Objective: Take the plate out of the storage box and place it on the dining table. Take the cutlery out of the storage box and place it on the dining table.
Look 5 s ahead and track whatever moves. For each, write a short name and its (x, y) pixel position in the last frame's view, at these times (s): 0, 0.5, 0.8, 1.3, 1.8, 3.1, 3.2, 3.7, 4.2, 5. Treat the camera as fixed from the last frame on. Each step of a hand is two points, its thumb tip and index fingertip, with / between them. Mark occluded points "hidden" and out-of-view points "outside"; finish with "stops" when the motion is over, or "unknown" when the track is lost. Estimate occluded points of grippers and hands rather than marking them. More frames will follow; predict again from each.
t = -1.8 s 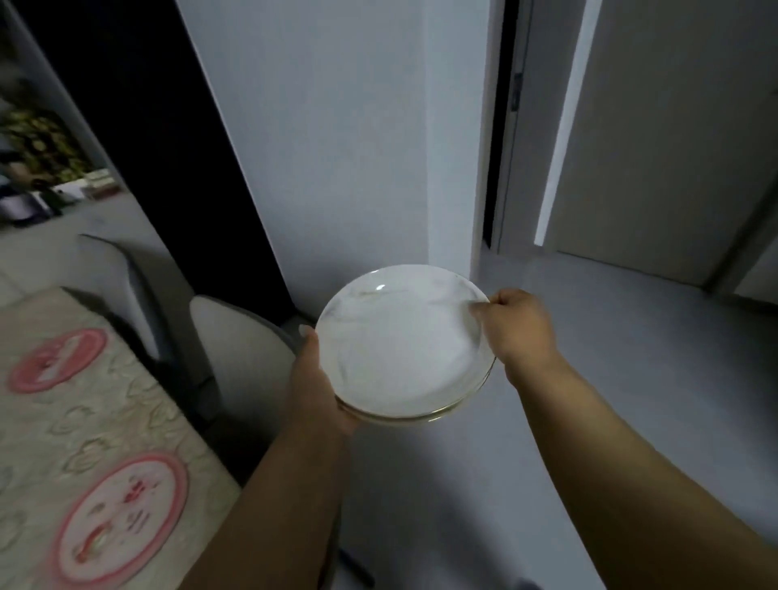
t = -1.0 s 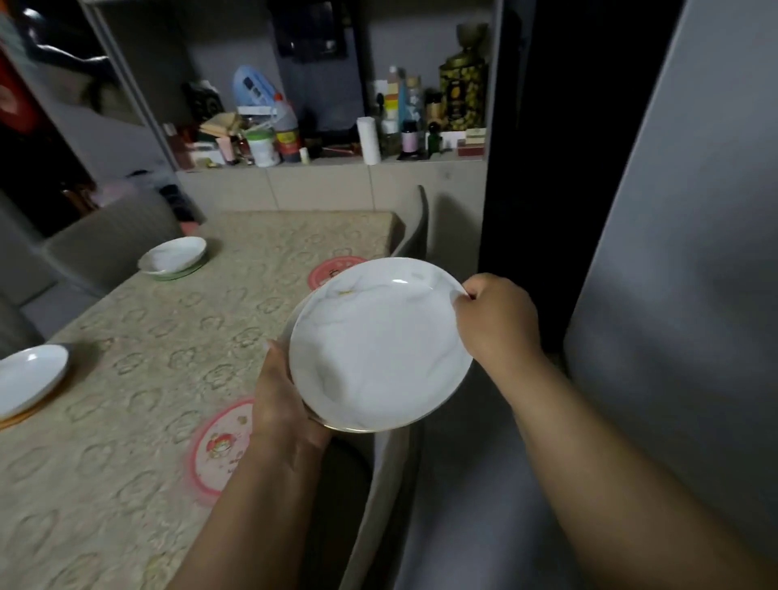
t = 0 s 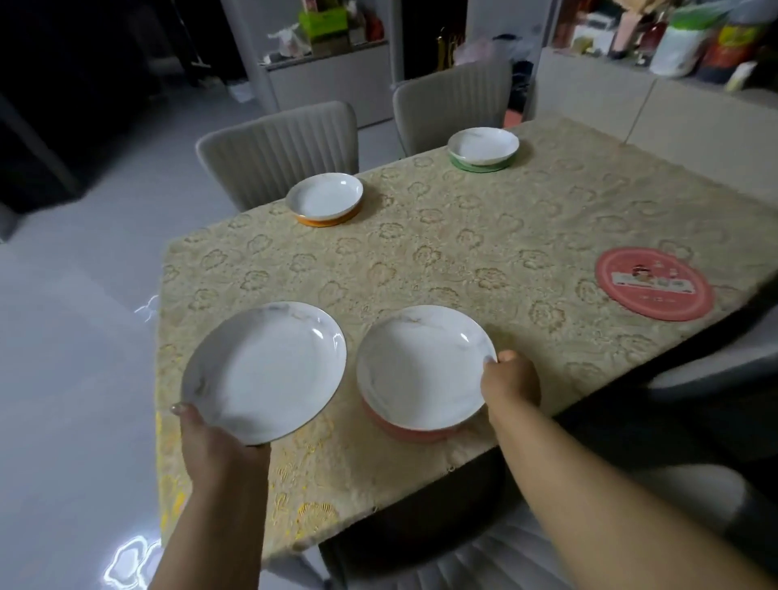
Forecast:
white gold-rimmed plate: (264, 371) (336, 350) (458, 301) (692, 228) (702, 246) (748, 285) (748, 285) hidden hidden hidden
left hand: (181, 394)/(205, 378) (247, 365)/(278, 339) (361, 303)/(384, 286) (603, 238)/(608, 237) (633, 265)/(632, 265) (497, 399)/(491, 402) (433, 466)/(432, 466) outside outside outside
right hand: (493, 353)/(487, 366) (468, 312)/(472, 334) (522, 270)/(511, 293) (730, 220)/(708, 226) (718, 232)/(706, 241) (558, 292)/(554, 311) (505, 335)/(501, 358) outside outside outside

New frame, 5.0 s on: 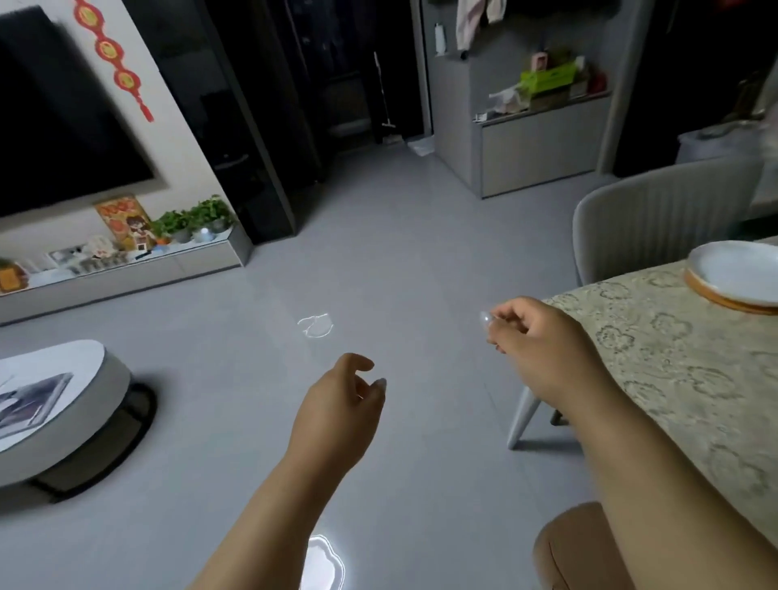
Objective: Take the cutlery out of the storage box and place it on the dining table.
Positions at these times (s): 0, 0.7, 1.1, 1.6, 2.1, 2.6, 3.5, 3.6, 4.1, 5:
pair of clear glasses: hidden hidden hidden hidden hidden hidden outside outside (762, 151) (718, 157)
pair of clear glasses: hidden hidden hidden hidden hidden hidden (774, 169) (774, 169) (773, 160) (725, 161)
left hand: (377, 374)/(371, 364) (444, 188)/(443, 185) (479, 137)/(479, 136) (587, 109)/(572, 113) (666, 90)/(669, 89) (730, 84)/(743, 75) (775, 155)/outside (772, 161)/outside (730, 162)/(744, 155) (702, 167)/(710, 163)
right hand: (483, 312)/(487, 325) (499, 158)/(503, 171) (523, 121)/(525, 132) (633, 90)/(631, 102) (720, 74)/(716, 83) (774, 84)/(770, 93) (769, 164)/outside (770, 169)/(777, 174) (753, 172)/(763, 162) (713, 169)/(721, 165)

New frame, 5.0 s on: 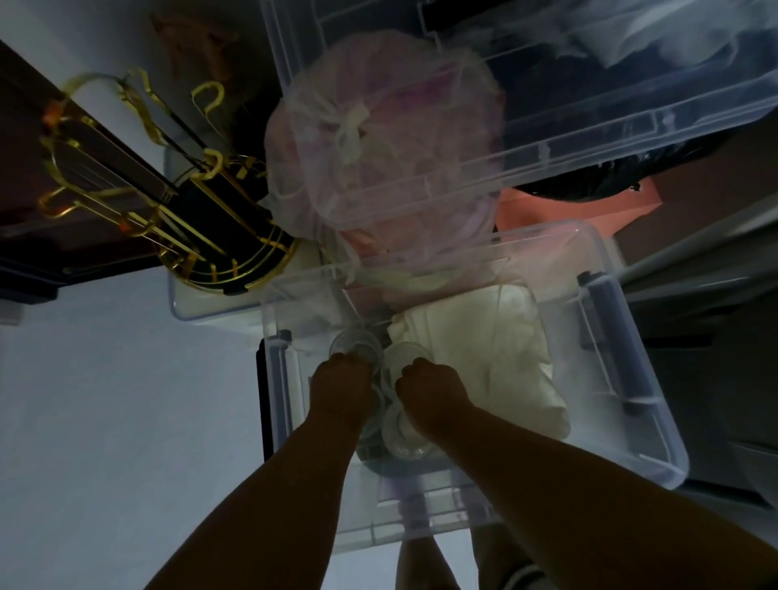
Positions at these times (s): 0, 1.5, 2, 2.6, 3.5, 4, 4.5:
pair of clear glasses: (407, 399) (407, 433) hidden hidden hidden hidden hidden
cream cloth: (484, 359) (463, 366) (407, 398) (377, 378) stops
bundle of cutlery: hidden hidden (510, 361) (510, 361) (504, 355) (533, 354) (640, 355)
left hand: (360, 413)/(357, 396) (412, 351)/(416, 337) (395, 265)/(403, 253) (474, 324)/(461, 350) (447, 327)/(444, 395) (452, 319)/(459, 363) (541, 273)/(571, 295)
right hand: (410, 423)/(412, 407) (474, 350)/(502, 358) (373, 363)/(391, 388) (483, 354)/(487, 358) (470, 360)/(481, 364) (489, 357)/(498, 356) (516, 322)/(516, 308)

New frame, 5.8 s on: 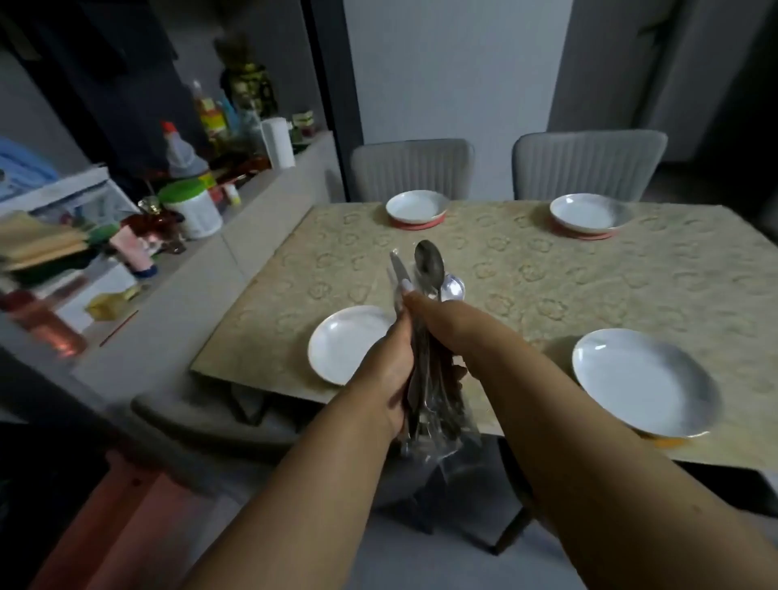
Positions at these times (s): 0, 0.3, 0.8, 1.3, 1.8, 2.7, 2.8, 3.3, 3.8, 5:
bundle of cutlery: (430, 359) (490, 305) (501, 270) (513, 267) stops
steel spoon: hidden hidden hidden (533, 256) (546, 264) (489, 337) stops
steel table knife: hidden hidden hidden hidden (465, 272) (437, 266) (439, 243) (460, 261) (463, 285) (461, 284)
steel fork: hidden hidden hidden hidden (474, 275) (446, 263) (451, 245) (470, 259) (473, 272) (464, 274)
clear plastic sleeve: hidden hidden hidden hidden (469, 272) (435, 257) (445, 243) (465, 225) (469, 208) (450, 239)
left hand: (411, 291)/(450, 330) (480, 271)/(504, 300) (498, 261)/(501, 265) (504, 268)/(504, 263) (470, 266)/(467, 268) (437, 246)/(440, 249) (447, 224)/(447, 232) (459, 196)/(471, 210) (462, 173)/(467, 176) (444, 211)/(455, 213)
right hand: (403, 279)/(408, 311) (469, 257)/(468, 282) (498, 268)/(492, 277) (525, 260)/(521, 276) (544, 263)/(539, 273) (490, 296)/(473, 303) (484, 294)/(471, 293) (479, 298)/(468, 297) (480, 306)/(473, 308) (493, 298)/(481, 313)

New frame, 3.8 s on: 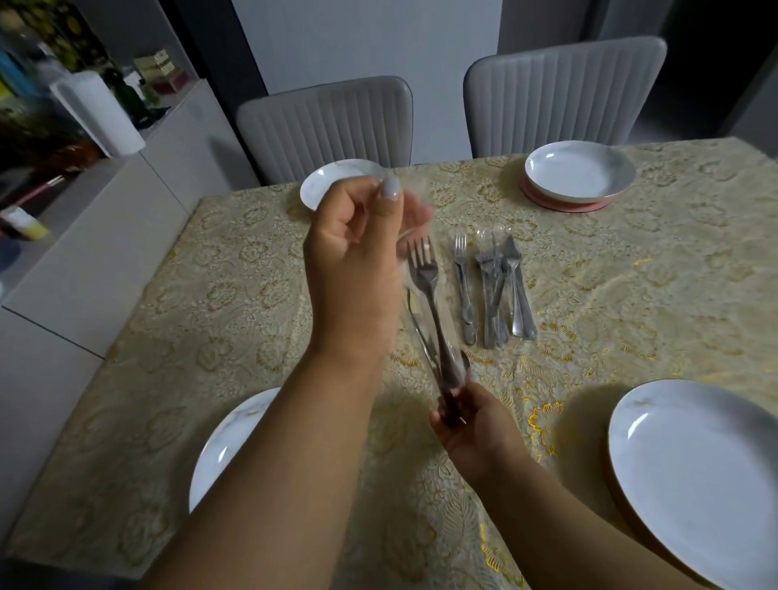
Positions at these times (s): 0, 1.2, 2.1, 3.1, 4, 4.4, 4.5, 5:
steel spoon: (474, 418) (474, 418) (474, 418) (474, 418) (474, 418) (474, 418) (474, 418) (484, 477)
steel table knife: (425, 347) (423, 343) (420, 339) (456, 344) (424, 481) (429, 480) stops
steel fork: (438, 322) (425, 325) (425, 327) (458, 327) (474, 418) (450, 476) (466, 488) (466, 488)
clear plastic sleeve: (419, 268) (394, 286) (364, 252) hidden hidden hidden hidden hidden
left hand: (393, 190)/(406, 200) (375, 235)/(394, 239) (377, 247)/(385, 266) (443, 315)/(447, 336) (429, 440)/(421, 447) (429, 448)/(412, 429) (426, 453)/(415, 433) (433, 448)/(427, 446)
right hand: (457, 379)/(447, 387) (475, 363)/(459, 392) (461, 368)/(444, 394) (485, 371)/(473, 395) (493, 436)/(491, 447) (468, 490)/(467, 499) (472, 481)/(476, 485) (510, 496)/(511, 507)

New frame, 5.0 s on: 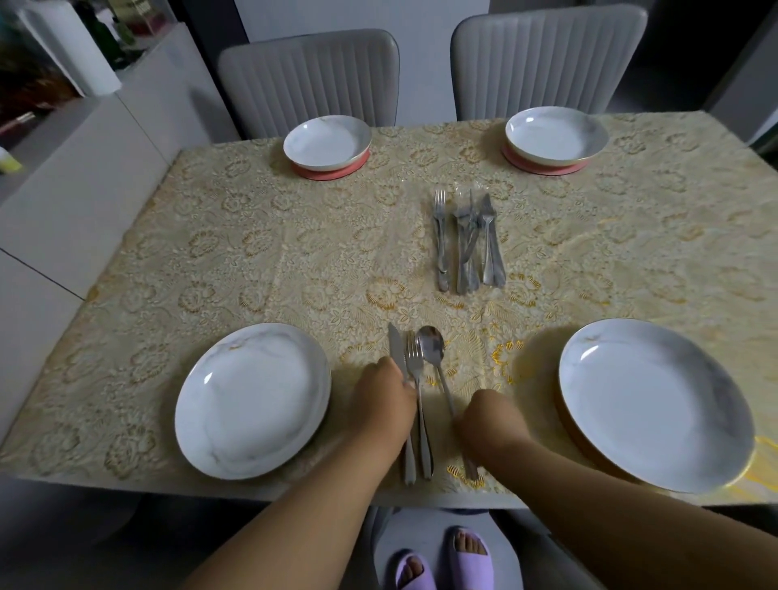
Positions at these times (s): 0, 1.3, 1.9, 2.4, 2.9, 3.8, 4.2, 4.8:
steel spoon: (449, 401) (466, 410) stops
steel spoon: hidden hidden hidden (482, 252) (449, 258) (417, 225) (411, 144) (348, 43)
steel knife and fork pair: hidden (496, 235) (496, 235) (496, 235) (496, 235) (494, 222) (462, 227) (470, 252)
clear plastic sleeve: hidden hidden hidden hidden (503, 232) (493, 211) (461, 202) (418, 131)
left hand: (404, 377)/(399, 376) (409, 379)/(400, 371) (429, 311)/(426, 314) (426, 278)/(433, 292) (448, 241)/(460, 240) (442, 204)/(444, 216) (438, 121)/(441, 128) (379, 35)/(385, 44)
right hand: (471, 417)/(471, 425) (474, 390)/(473, 388) (464, 261)/(468, 288) (475, 268)/(472, 269) (464, 308)/(458, 318) (507, 269)/(498, 265) (503, 274)/(472, 282) (489, 285)/(471, 298)

